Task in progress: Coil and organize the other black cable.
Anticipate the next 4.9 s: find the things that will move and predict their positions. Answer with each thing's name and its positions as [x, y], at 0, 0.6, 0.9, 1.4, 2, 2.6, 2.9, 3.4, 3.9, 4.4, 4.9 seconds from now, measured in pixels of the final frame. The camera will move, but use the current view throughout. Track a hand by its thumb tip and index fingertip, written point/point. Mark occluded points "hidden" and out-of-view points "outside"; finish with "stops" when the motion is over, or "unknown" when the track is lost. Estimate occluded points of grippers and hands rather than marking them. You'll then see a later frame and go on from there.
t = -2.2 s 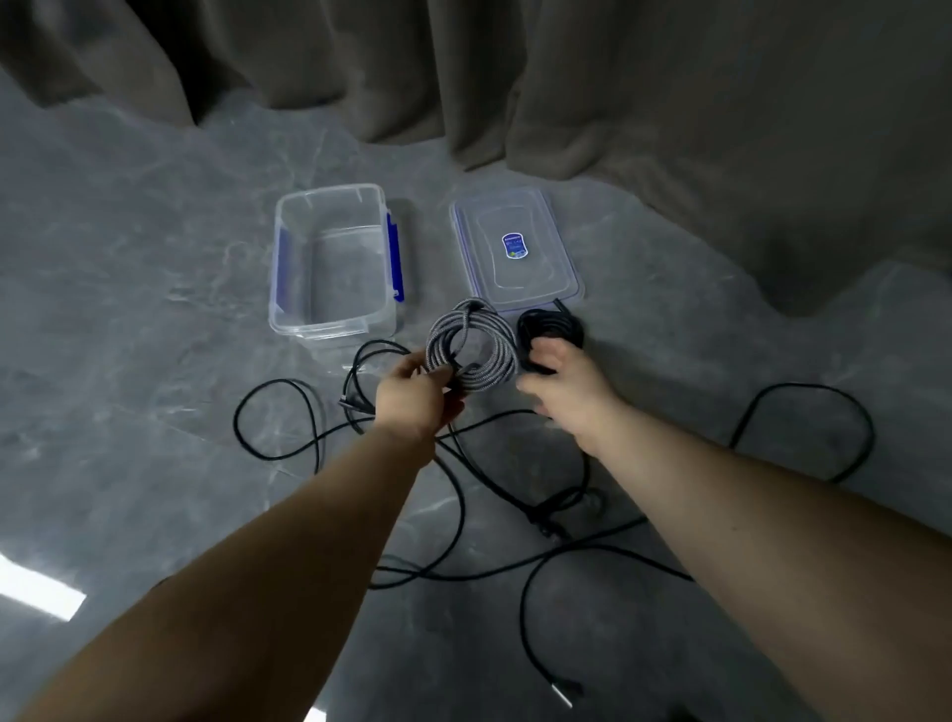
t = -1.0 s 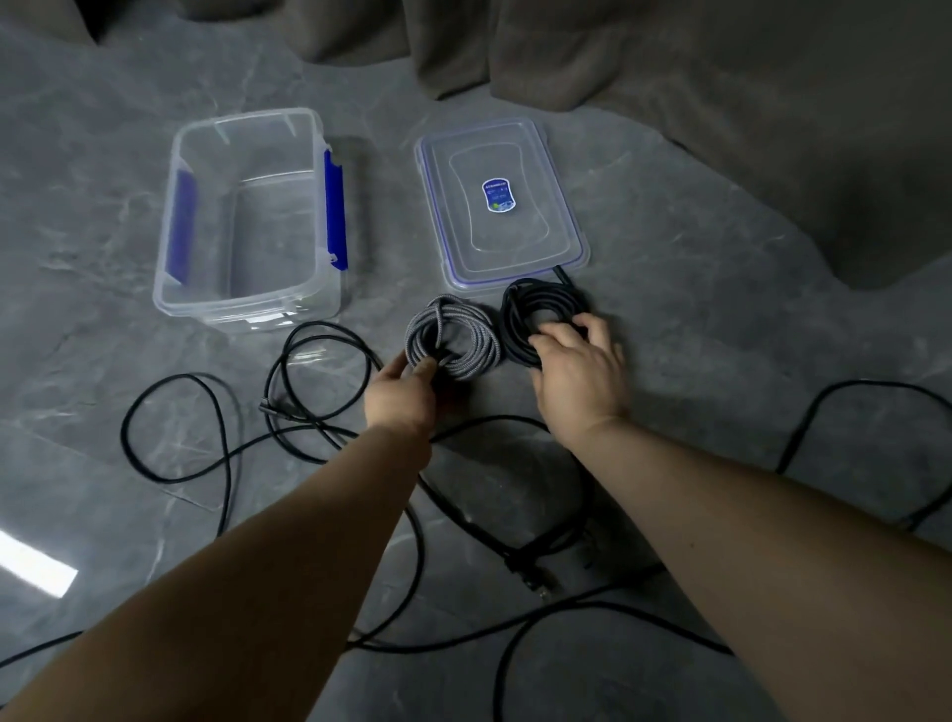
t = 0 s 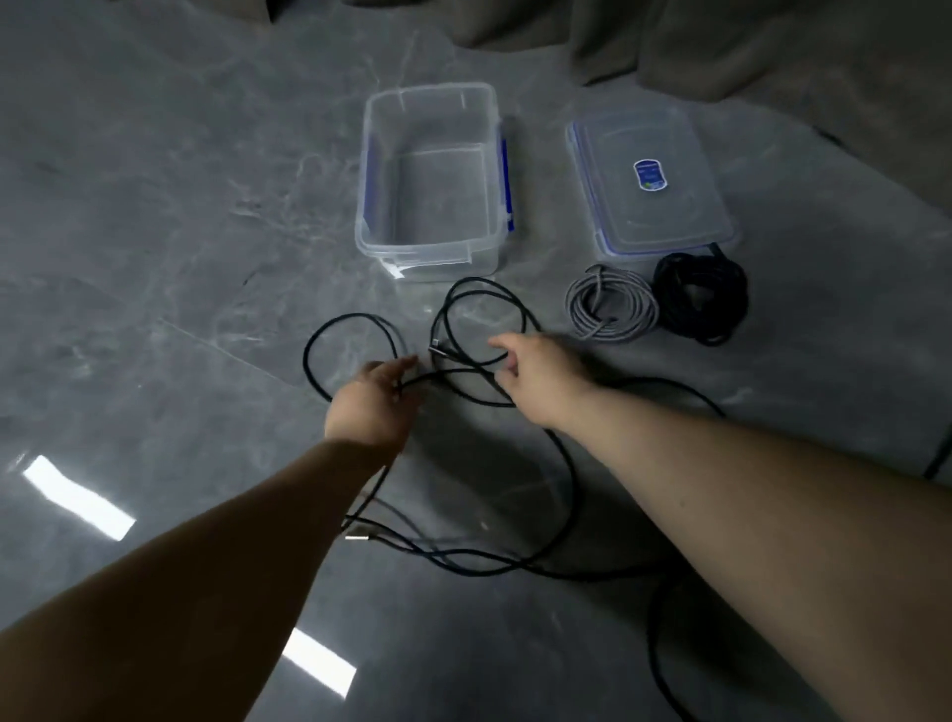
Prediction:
long black cable: [461, 387] [460, 369] [485, 307] [513, 87] [495, 297] [552, 244] [567, 206] [606, 205] [621, 168] outside [492, 83]
left hand: [420, 383]/[412, 353] [453, 358]/[459, 339] [430, 287]/[429, 307] [406, 154]/[425, 140] [496, 205]/[527, 200] [535, 155]/[630, 204] [512, 26]/[592, 96] [558, 73]/[663, 107] [610, 53]/[682, 81] outside [509, 37]/outside
right hand: [498, 364]/[487, 336] [469, 362]/[466, 358] [539, 366]/[533, 361] [591, 232]/[589, 174] [546, 370]/[515, 358] [628, 127]/[618, 165] [673, 47]/[623, 124] [719, 103]/[675, 162] [765, 44]/[738, 82] [635, 266]/[650, 230] [615, 210]/[504, 180]

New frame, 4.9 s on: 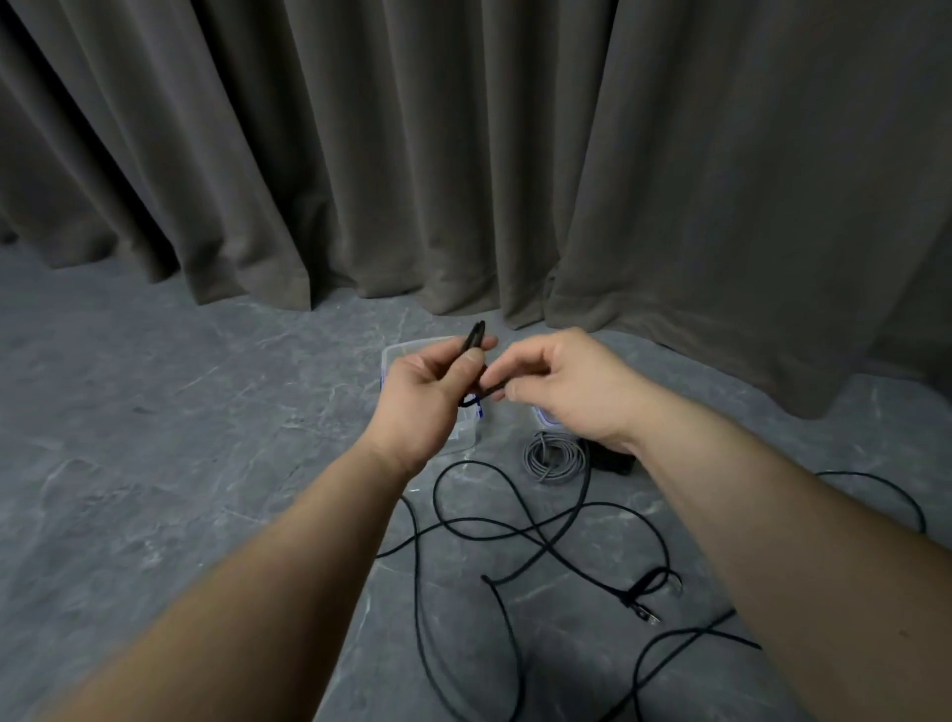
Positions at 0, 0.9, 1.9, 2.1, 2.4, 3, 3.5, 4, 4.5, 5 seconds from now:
long black cable: [473, 365] [516, 377] [504, 364] [508, 371] [516, 364] [448, 337] [468, 362] [517, 379] [491, 358] [438, 347]
left hand: [475, 354]/[495, 343] [509, 343]/[533, 356] [479, 323]/[493, 348] [486, 328]/[500, 355] [492, 320]/[512, 357] [425, 310]/[441, 319] [453, 326]/[471, 349] [499, 342]/[527, 376] [465, 319]/[472, 342] [421, 327]/[410, 344]
right hand: [508, 389]/[479, 384] [527, 332]/[505, 333] [495, 402]/[505, 289] [499, 425]/[504, 297] [488, 412]/[503, 306] [548, 398]/[533, 359] [490, 399]/[459, 401] [529, 333]/[533, 328] [523, 368]/[503, 322] [523, 406]/[496, 406]

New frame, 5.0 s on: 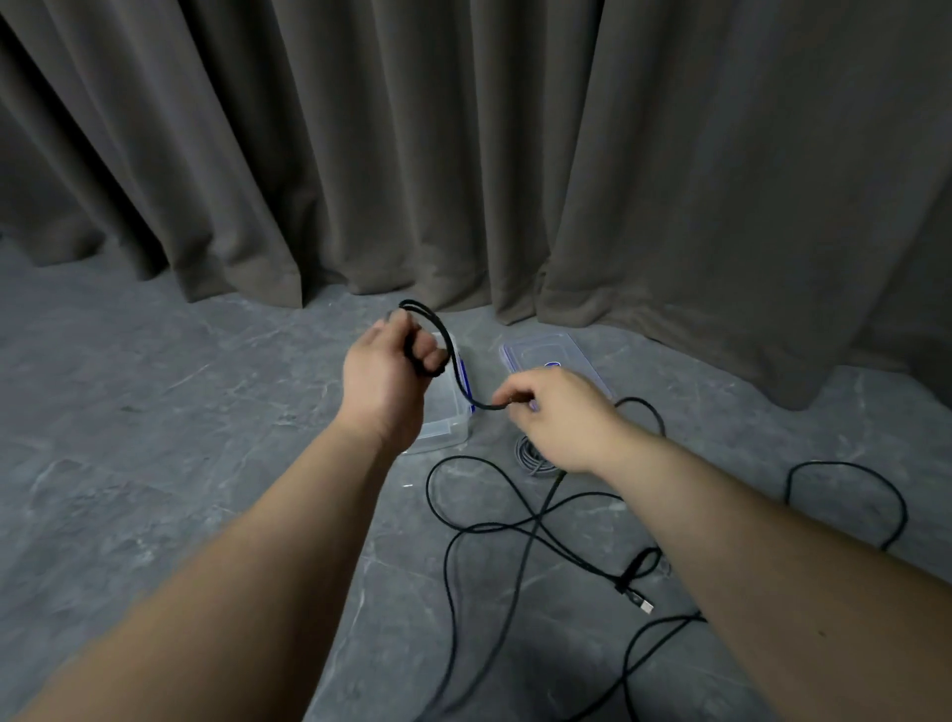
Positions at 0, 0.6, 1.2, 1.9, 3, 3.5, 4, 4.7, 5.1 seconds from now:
long black cable: [427, 341] [501, 372] [503, 365] [478, 351] [503, 366] [494, 372] [508, 368] [509, 354] [511, 350]
left hand: [410, 322]/[399, 338] [482, 329]/[495, 364] [482, 321]/[502, 354] [444, 314]/[469, 349] [489, 335]/[485, 361] [469, 322]/[490, 359] [521, 341]/[521, 369] [494, 311]/[504, 350] [501, 316]/[522, 314]
right hand: [512, 399]/[486, 399] [509, 335]/[524, 329] [518, 334]/[501, 335] [516, 354]/[522, 341] [525, 339]/[515, 321] [514, 348]/[492, 335] [520, 345]/[510, 391] [529, 324]/[507, 298] [537, 303]/[524, 339]

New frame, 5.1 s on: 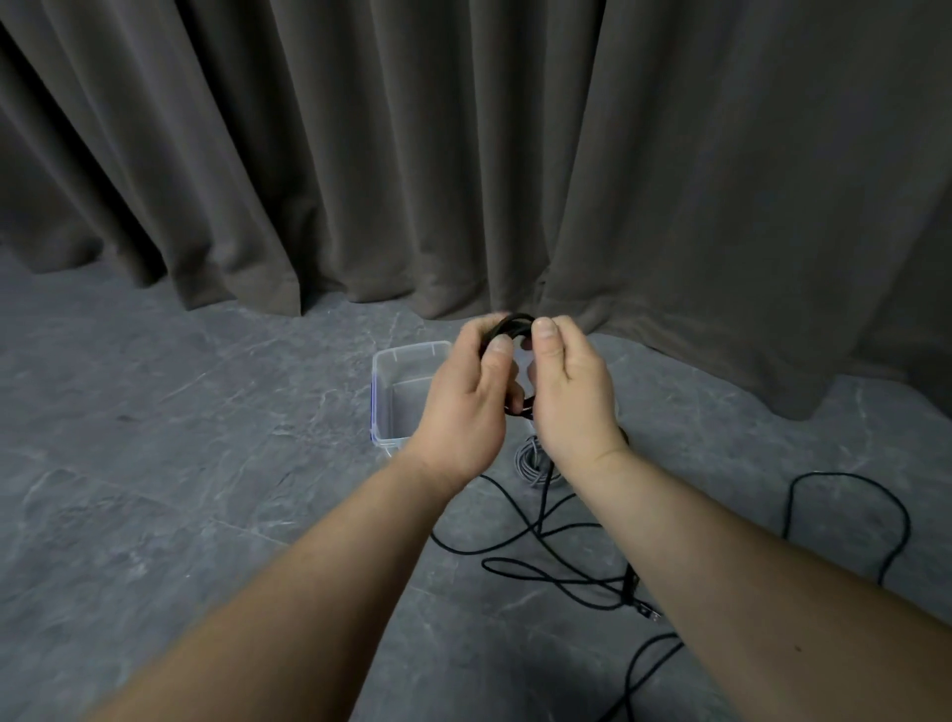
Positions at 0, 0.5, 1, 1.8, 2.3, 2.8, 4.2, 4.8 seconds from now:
long black cable: [512, 365] [487, 364] [480, 362] [463, 354] [483, 372] [475, 377] [403, 354] [434, 373]
left hand: [502, 331]/[523, 328] [454, 317]/[487, 307] [444, 320]/[474, 303] [427, 312]/[455, 306] [455, 326]/[484, 322] [449, 332]/[475, 329] [368, 324]/[391, 310] [411, 335]/[441, 331]
right hand: [538, 318]/[525, 354] [510, 325]/[495, 323] [457, 429]/[473, 287] [503, 359]/[492, 357] [533, 312]/[524, 306] [491, 347]/[482, 322] [542, 400]/[537, 399] [464, 410]/[470, 421]

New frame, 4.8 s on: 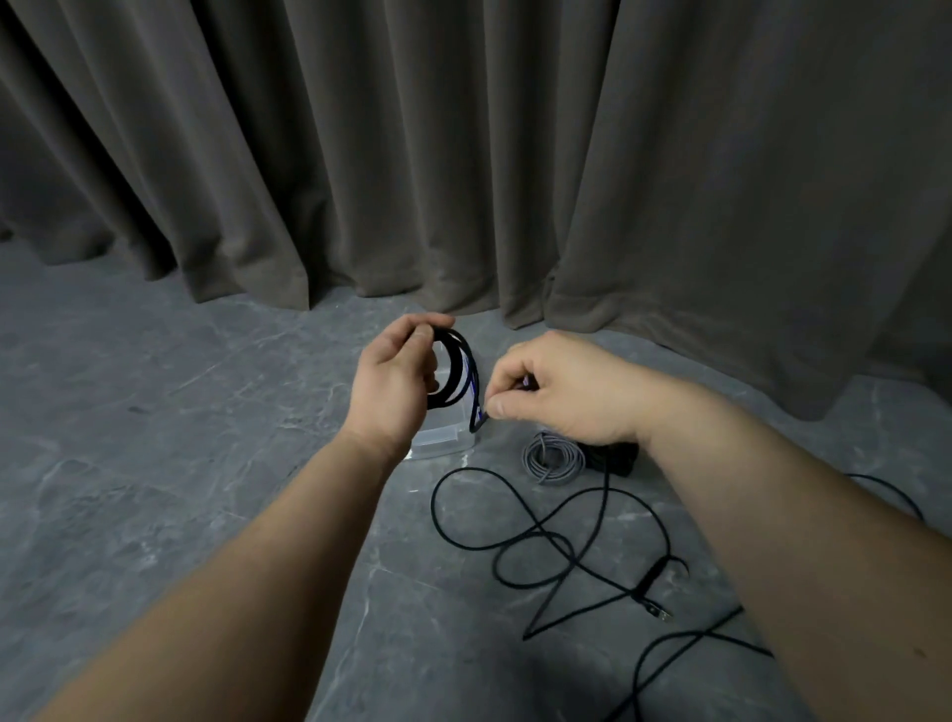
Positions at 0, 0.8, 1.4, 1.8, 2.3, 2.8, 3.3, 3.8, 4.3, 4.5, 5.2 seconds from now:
long black cable: [446, 368] [508, 387] [499, 366] [495, 365] [509, 362] [468, 350] [417, 348] [491, 389] [490, 384] [460, 366] [465, 355]
left hand: [423, 329]/[453, 325] [491, 340]/[514, 350] [471, 313]/[499, 314] [472, 317]/[495, 313] [486, 322]/[521, 315] [432, 305]/[458, 302] [385, 309]/[410, 304] [476, 338]/[505, 350] [478, 335]/[499, 343] [439, 321]/[462, 323] [435, 311]/[459, 314]
right hand: [476, 405]/[482, 417] [504, 333]/[518, 332] [516, 324]/[518, 331] [499, 347]/[499, 323] [521, 321]/[517, 333] [485, 370]/[474, 345] [474, 423]/[469, 427] [478, 358]/[515, 367] [515, 325]/[533, 329] [506, 346]/[528, 349] [491, 357]/[484, 345]

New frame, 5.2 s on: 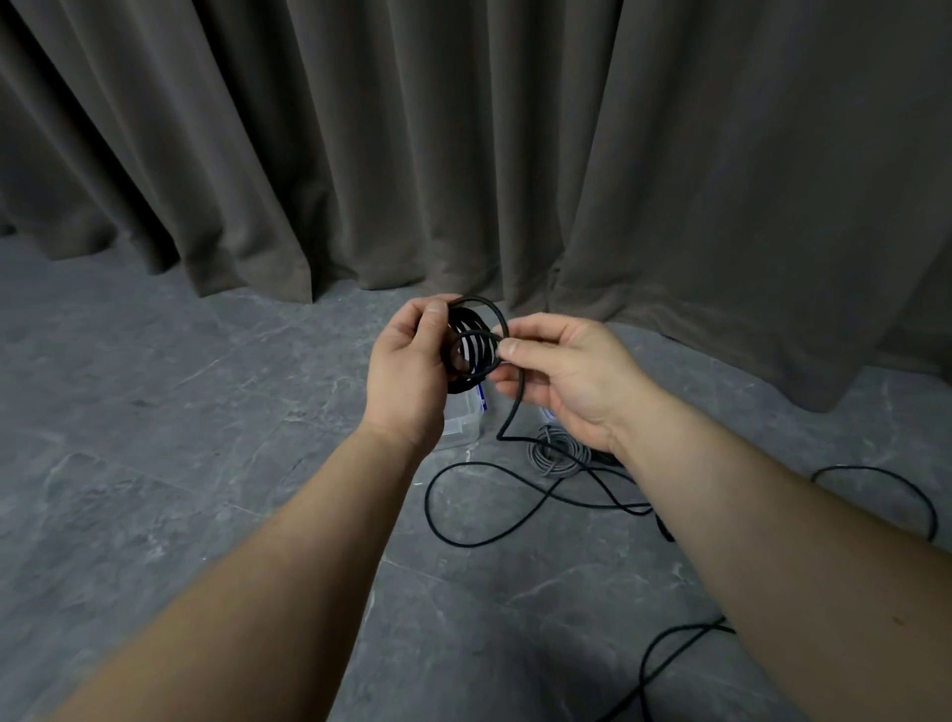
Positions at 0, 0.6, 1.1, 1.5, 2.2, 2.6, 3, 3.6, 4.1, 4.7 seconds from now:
long black cable: [470, 347] [474, 350] [493, 363] [489, 366] [502, 346] [446, 321] [390, 329] [503, 385] [500, 369] [506, 367]
left hand: [439, 302]/[464, 305] [445, 305]/[462, 307] [467, 308]/[501, 319] [477, 313]/[492, 325] [481, 301]/[494, 296] [412, 279]/[422, 280] [357, 292]/[361, 295] [481, 340]/[507, 341] [476, 320]/[497, 325] [485, 314]/[503, 318]
right hand: [496, 349]/[490, 337] [498, 353]/[492, 307] [505, 323]/[523, 345] [493, 334]/[483, 312] [508, 310]/[488, 314] [449, 438]/[433, 379] [535, 392]/[537, 385] [491, 344]/[521, 348] [535, 324]/[519, 321] [526, 329]/[521, 341]

